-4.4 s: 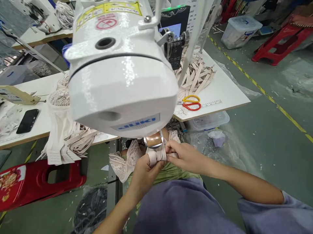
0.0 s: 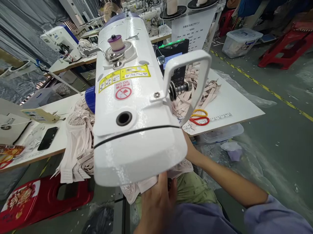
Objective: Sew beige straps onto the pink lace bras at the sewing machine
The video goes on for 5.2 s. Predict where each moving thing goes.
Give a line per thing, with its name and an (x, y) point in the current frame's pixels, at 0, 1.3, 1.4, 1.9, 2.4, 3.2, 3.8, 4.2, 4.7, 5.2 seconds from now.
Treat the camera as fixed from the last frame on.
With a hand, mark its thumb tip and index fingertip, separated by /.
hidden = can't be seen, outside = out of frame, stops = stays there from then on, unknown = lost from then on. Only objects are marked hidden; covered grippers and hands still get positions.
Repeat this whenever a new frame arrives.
pink lace bra: (154, 182) (154, 178) (155, 182) (148, 180) (151, 177) (151, 179) (147, 180) (144, 181) (143, 181) (143, 185)
red and yellow scissors: (197, 118) (197, 118) hidden hidden hidden (204, 143) (174, 197) (171, 205) (169, 198) hidden
left hand: (169, 177)/(164, 159) (191, 213)/(193, 194) (176, 186)/(176, 193) (164, 177)/(166, 187) (166, 174)/(170, 181) (160, 173)/(161, 179) (163, 175)/(164, 183) (154, 175)/(156, 184) (153, 175)/(155, 185) (165, 188)/(168, 192)
right hand: (164, 137)/(164, 131) (185, 196)/(185, 203) (179, 193)/(181, 204) (167, 177)/(166, 171) (170, 174)/(167, 174) (206, 135)/(203, 131) (191, 189)/(182, 180) (194, 202)/(184, 187) (188, 188)/(180, 180) (181, 169)/(178, 158)

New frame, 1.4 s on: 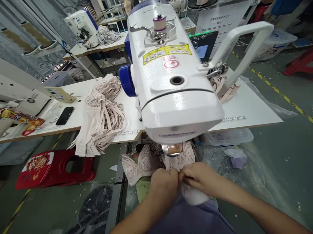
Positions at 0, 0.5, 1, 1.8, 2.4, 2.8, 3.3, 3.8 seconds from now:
pink lace bra: (161, 165) (156, 162) (158, 160) (159, 161) (155, 162) (152, 162) (151, 162) (152, 165)
red and yellow scissors: hidden hidden hidden (219, 134) (185, 174) (182, 179) (180, 174) hidden
left hand: (182, 171)/(180, 178) (172, 161)/(171, 171) (173, 159)/(175, 167) (169, 156)/(168, 163) (170, 160)/(170, 168) (163, 158)/(162, 167) (162, 158)/(161, 168) (173, 170)/(175, 174)
right hand: (183, 178)/(184, 187) (174, 162)/(173, 158) (177, 160)/(173, 160) (217, 132)/(214, 128) (195, 177)/(187, 169) (196, 188)/(188, 174) (193, 176)/(185, 168) (190, 156)/(187, 147)

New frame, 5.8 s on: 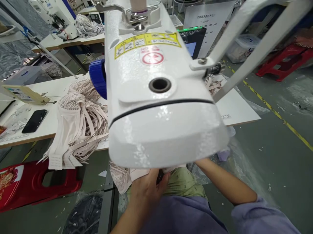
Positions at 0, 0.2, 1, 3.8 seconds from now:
pink lace bra: (142, 174) (144, 172) (147, 166) (176, 190)
left hand: (166, 172)/(160, 153) (165, 174)/(160, 155) (169, 173)/(164, 154) (195, 191)/(191, 186)

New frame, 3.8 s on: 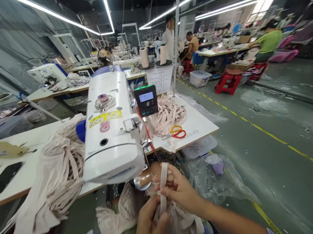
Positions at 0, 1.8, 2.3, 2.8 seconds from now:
pink lace bra: (154, 211) (149, 215) (151, 211) (154, 195)
left hand: (167, 206)/(171, 206) (143, 187)/(149, 178) (144, 187)/(149, 177) (141, 190)/(147, 186)

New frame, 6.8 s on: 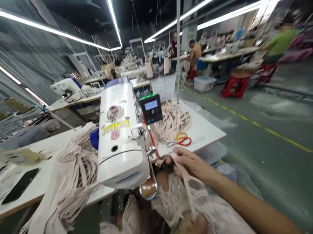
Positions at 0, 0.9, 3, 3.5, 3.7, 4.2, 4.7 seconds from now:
pink lace bra: hidden (169, 208) hidden (184, 188) (191, 189) (159, 217) (153, 215)
beige strap: (185, 179) (192, 181) hidden hidden hidden (160, 199) (157, 201)
right hand: (172, 155)/(171, 158) (187, 160)/(189, 160) unknown

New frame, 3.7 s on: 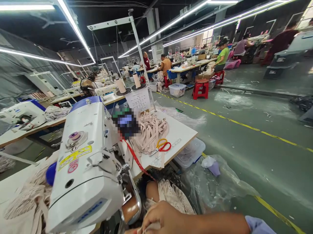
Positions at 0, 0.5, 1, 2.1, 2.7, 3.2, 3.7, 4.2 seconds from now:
pink lace bra: (171, 198) outside outside outside (134, 232) (139, 225) (140, 228) (138, 226)
beige strap: hidden (142, 222) (139, 226) (127, 218) hidden hidden hidden hidden
right hand: outside (138, 217)/(144, 225) (140, 228)/outside (132, 207)/(140, 212) (138, 211)/(133, 205) (136, 199)/(127, 198) (134, 197)/(123, 198) (133, 198)/(124, 196)

